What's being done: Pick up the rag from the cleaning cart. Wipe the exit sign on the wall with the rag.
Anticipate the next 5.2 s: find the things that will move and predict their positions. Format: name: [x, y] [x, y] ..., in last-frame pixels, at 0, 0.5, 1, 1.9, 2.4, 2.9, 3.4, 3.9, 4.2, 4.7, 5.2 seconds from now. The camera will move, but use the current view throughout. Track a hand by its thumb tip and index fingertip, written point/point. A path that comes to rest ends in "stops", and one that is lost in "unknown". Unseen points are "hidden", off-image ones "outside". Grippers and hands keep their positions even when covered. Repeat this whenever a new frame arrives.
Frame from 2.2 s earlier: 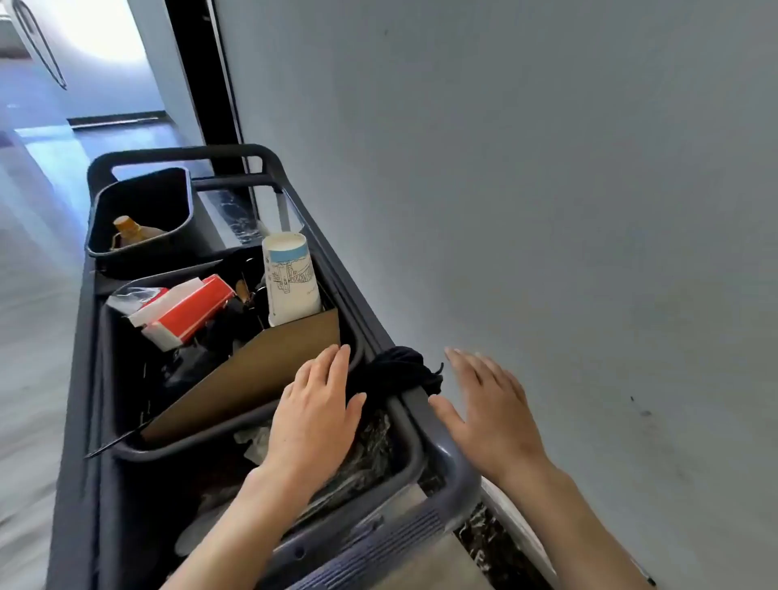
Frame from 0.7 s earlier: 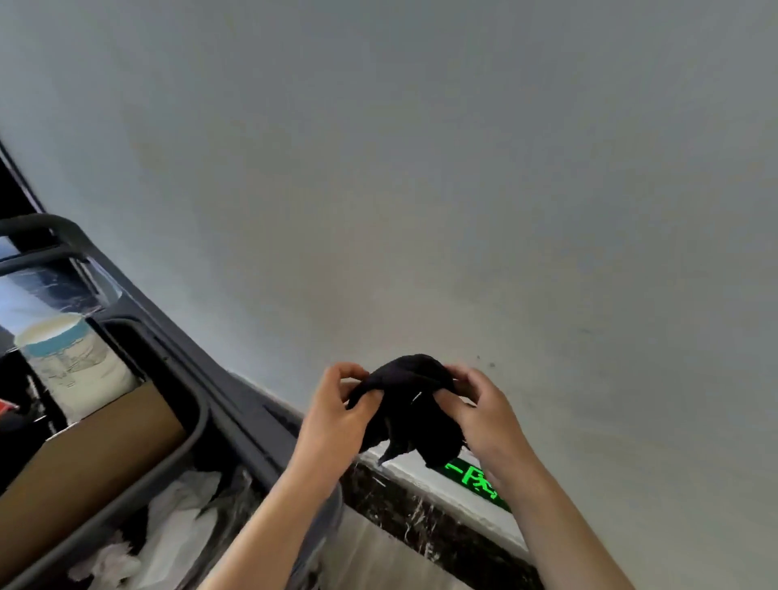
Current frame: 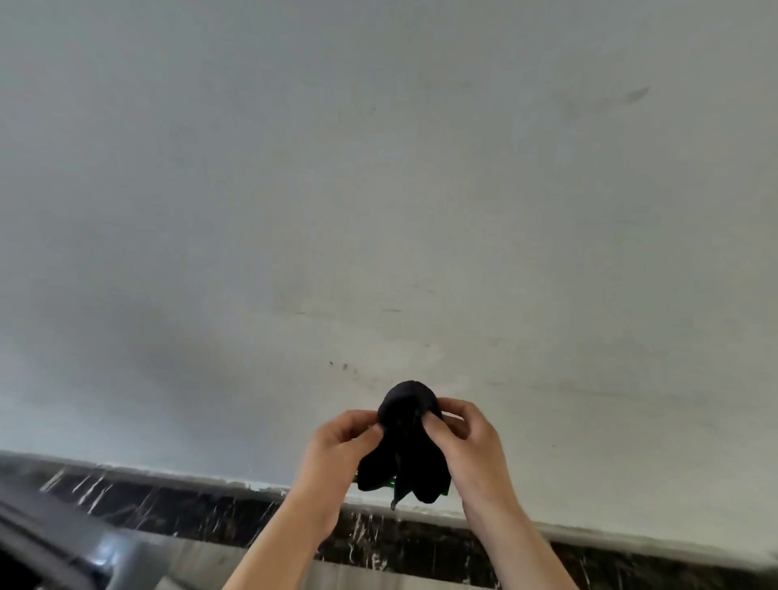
black cloth rag: [406, 443] [412, 461] [410, 481] [410, 488] [397, 463] [366, 459] [372, 462] [397, 466] [412, 470] [428, 470] [437, 512]
left hand: [376, 430]/[389, 425] [389, 445]/[400, 451] [393, 463]/[402, 474] [399, 413]/[409, 398] stops
right hand: [422, 414]/[427, 404] [418, 451]/[417, 433] [405, 481]/[412, 465] [407, 491]/[417, 470] [394, 470]/[398, 453] [352, 467]/[347, 445] [362, 470]/[359, 455] [388, 479]/[384, 458] [406, 496]/[401, 466] [424, 490]/[422, 469] [428, 515]/[442, 497]

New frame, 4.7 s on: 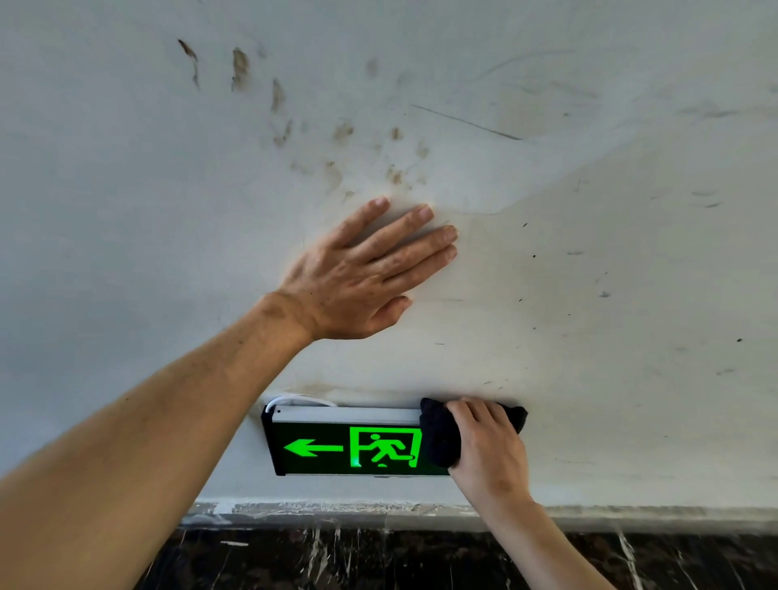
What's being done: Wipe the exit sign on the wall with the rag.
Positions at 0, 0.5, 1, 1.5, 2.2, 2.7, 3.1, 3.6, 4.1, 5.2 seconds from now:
black cloth rag: [459, 427] [486, 515] [502, 426] [497, 438] [495, 480] [502, 520] [485, 521] [458, 501] [385, 503] hidden
right hand: [456, 471]/[448, 426] [468, 524]/[491, 481] [498, 453]/[500, 399] [499, 455]/[490, 420] [501, 477]/[503, 435] [503, 516]/[490, 491] [489, 501]/[498, 497] [459, 491]/[449, 472] [390, 491]/[380, 484] unknown

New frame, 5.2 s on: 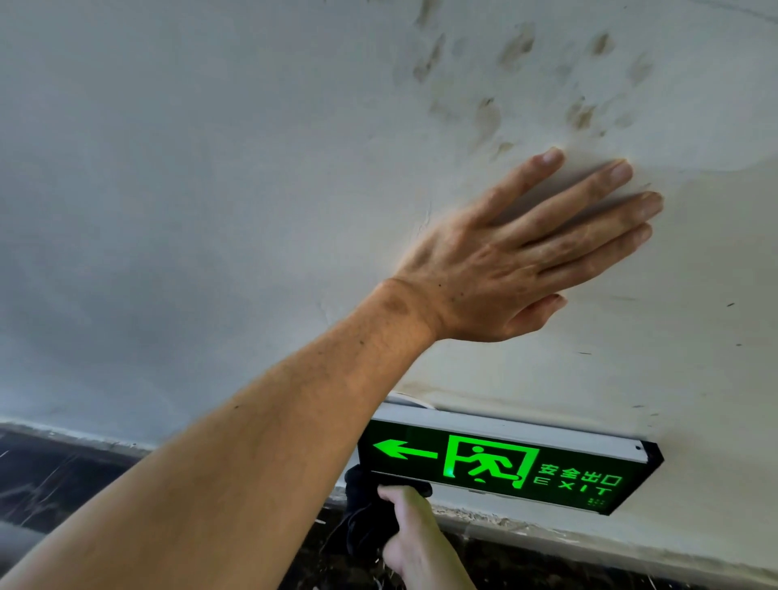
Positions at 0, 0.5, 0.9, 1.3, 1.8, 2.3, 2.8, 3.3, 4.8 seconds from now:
black cloth rag: hidden hidden hidden [618, 545] [619, 504] [483, 472] [380, 454] [369, 472] [578, 507]
left hand: [551, 265]/[626, 201] [549, 265]/[628, 197] [543, 274]/[634, 196] [525, 259]/[610, 184] [515, 265]/[601, 185] [512, 260]/[591, 184] [513, 267]/[592, 186] [514, 267]/[591, 189] [515, 261]/[594, 186]

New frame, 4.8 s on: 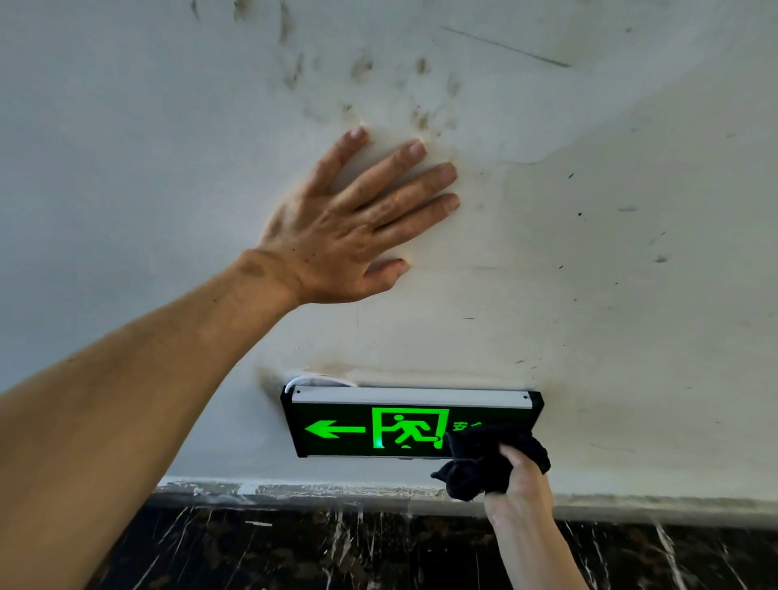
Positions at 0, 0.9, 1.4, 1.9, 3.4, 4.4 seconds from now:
black cloth rag: [489, 459] [502, 443] [483, 455] [365, 451] [269, 403] [312, 489]
left hand: [404, 242]/[448, 176] [469, 318]/[495, 231] [469, 460]/[466, 397] [372, 440]/[363, 405] [280, 422]/[262, 389] [294, 494]/[302, 477]
right hand: [493, 444]/[506, 437] [516, 427]/[500, 402] [472, 418]/[473, 399] [453, 337]/[449, 320] [399, 236]/[411, 157] [399, 234]/[412, 159]

